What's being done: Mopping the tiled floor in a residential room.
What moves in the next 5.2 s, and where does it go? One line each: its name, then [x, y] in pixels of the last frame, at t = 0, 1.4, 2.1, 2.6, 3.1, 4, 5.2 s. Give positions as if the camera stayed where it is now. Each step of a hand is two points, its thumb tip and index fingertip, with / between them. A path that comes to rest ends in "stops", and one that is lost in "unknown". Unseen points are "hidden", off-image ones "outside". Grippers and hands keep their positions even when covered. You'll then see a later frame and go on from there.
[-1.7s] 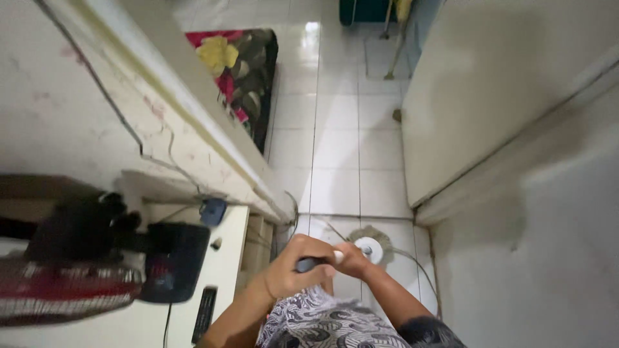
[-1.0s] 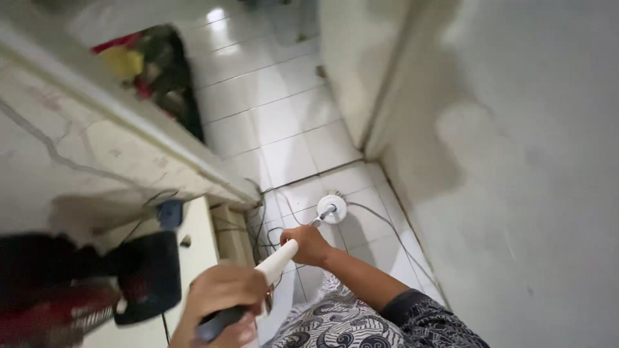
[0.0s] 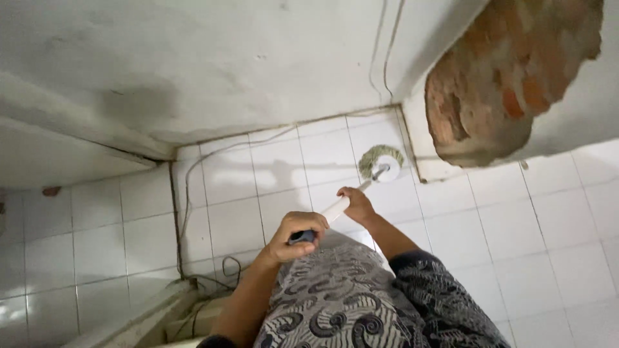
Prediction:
spin mop with white handle and round green head: [343, 203] [464, 331] outside outside outside outside outside
left hand: [313, 247]/[318, 240] outside outside outside outside outside outside
right hand: [340, 206]/[339, 196] [424, 312]/[414, 301] outside outside outside outside outside

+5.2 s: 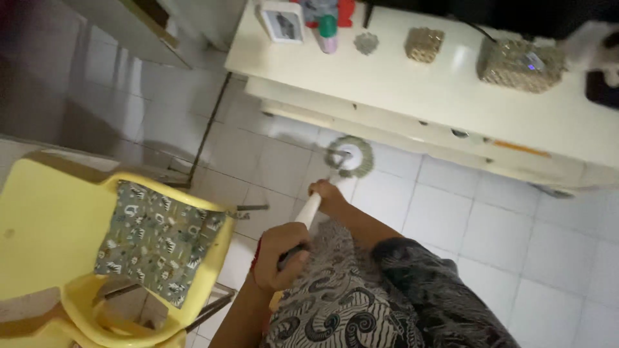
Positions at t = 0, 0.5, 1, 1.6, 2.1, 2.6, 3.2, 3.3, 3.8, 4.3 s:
spin mop with white handle and round green head: [315, 199] [240, 191] [179, 162] [155, 180] [174, 193] [287, 287] [218, 266] [206, 256] [257, 285] [248, 244]
left hand: [307, 250]/[307, 248] [203, 216]/[210, 215] [137, 176]/[149, 177] [129, 218]/[129, 216] [113, 247]/[119, 242] [200, 343]/[216, 330] outside/[129, 330] [86, 343]/[125, 317] outside/[153, 326] [146, 261]/[189, 249]
right hand: [311, 203]/[311, 196] [251, 205]/[251, 196] [197, 172]/[194, 162] [169, 182]/[170, 176] [189, 196]/[192, 192] [290, 268]/[299, 264] [221, 243]/[227, 235] [208, 239]/[213, 230] [259, 261]/[272, 252] [258, 232]/[261, 223]

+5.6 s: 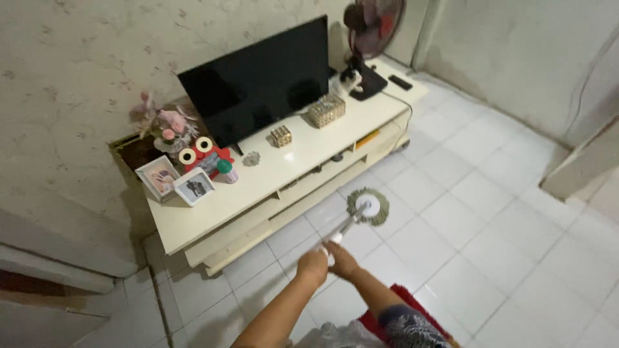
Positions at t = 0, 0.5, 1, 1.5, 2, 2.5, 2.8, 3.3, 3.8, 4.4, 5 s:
spin mop with white handle and round green head: [338, 237] [298, 306] [370, 270] [522, 326] [514, 314] [461, 264] [485, 240] [571, 207] [533, 207] [550, 212] [506, 221]
left hand: [322, 258]/[321, 254] [272, 337]/[278, 329] [360, 286]/[364, 277] [518, 326]/[510, 326] [507, 304]/[509, 307] [474, 262]/[465, 263] [489, 240]/[487, 238] [554, 213]/[546, 216] [497, 211]/[497, 209] [530, 218]/[518, 219] [484, 220]/[486, 219]
right hand: [325, 268]/[323, 243] [298, 314]/[300, 305] [360, 280]/[360, 276] [493, 327]/[502, 326] [487, 320]/[487, 315] [436, 270]/[434, 266] [463, 243]/[463, 240] [527, 232]/[554, 222] [484, 219]/[507, 204] [509, 248]/[533, 235] [468, 230]/[475, 220]

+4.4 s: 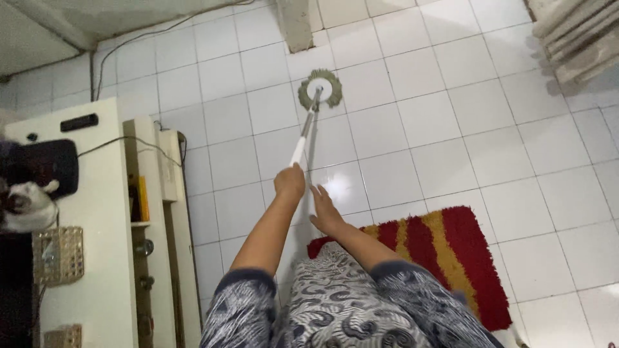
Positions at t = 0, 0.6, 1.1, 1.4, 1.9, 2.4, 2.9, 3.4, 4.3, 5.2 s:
spin mop with white handle and round green head: [301, 145] [287, 202] [303, 136] [291, 192] [290, 127] [294, 159] [300, 129] [284, 159] [299, 126] [289, 150]
left hand: [297, 168]/[293, 173] [270, 252]/[272, 237] [297, 170]/[295, 169] [279, 227]/[283, 207] [264, 211]/[260, 184] [277, 217]/[276, 200] [292, 165]/[290, 162] [283, 180]/[282, 177] [299, 165]/[294, 166] [273, 198]/[278, 190]
right hand: [312, 217]/[311, 185] [279, 233]/[273, 217] [312, 189]/[306, 158] [292, 202]/[283, 191] [280, 160]/[275, 158] [289, 186]/[284, 183] [297, 159]/[289, 137] [278, 168]/[280, 163] [294, 153]/[285, 145] [285, 182]/[281, 179]

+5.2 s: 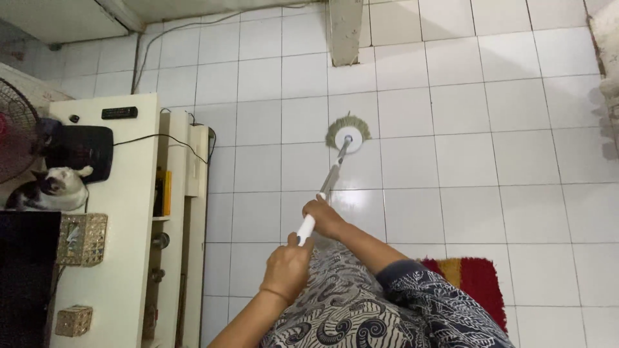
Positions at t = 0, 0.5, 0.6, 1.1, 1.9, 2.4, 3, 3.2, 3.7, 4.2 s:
spin mop with white handle and round green head: [322, 195] [340, 162] [333, 177] [343, 160] [332, 194] [333, 184] [356, 166] [353, 210] [345, 243] [357, 266]
left hand: [300, 256]/[306, 246] [333, 200]/[333, 200] [323, 222]/[324, 221] [338, 200]/[336, 197] [317, 235]/[314, 224] [316, 227]/[316, 227] [338, 209]/[341, 209] [312, 252]/[317, 245] [312, 279]/[319, 272] [298, 302]/[321, 285]
right hand: [310, 221]/[307, 218] [322, 194]/[323, 189] [313, 211]/[314, 205] [327, 185]/[331, 185] [306, 219]/[310, 218] [307, 216]/[309, 210] [333, 190]/[335, 190] [314, 234]/[318, 225] [334, 240]/[336, 231] [343, 259]/[340, 246]

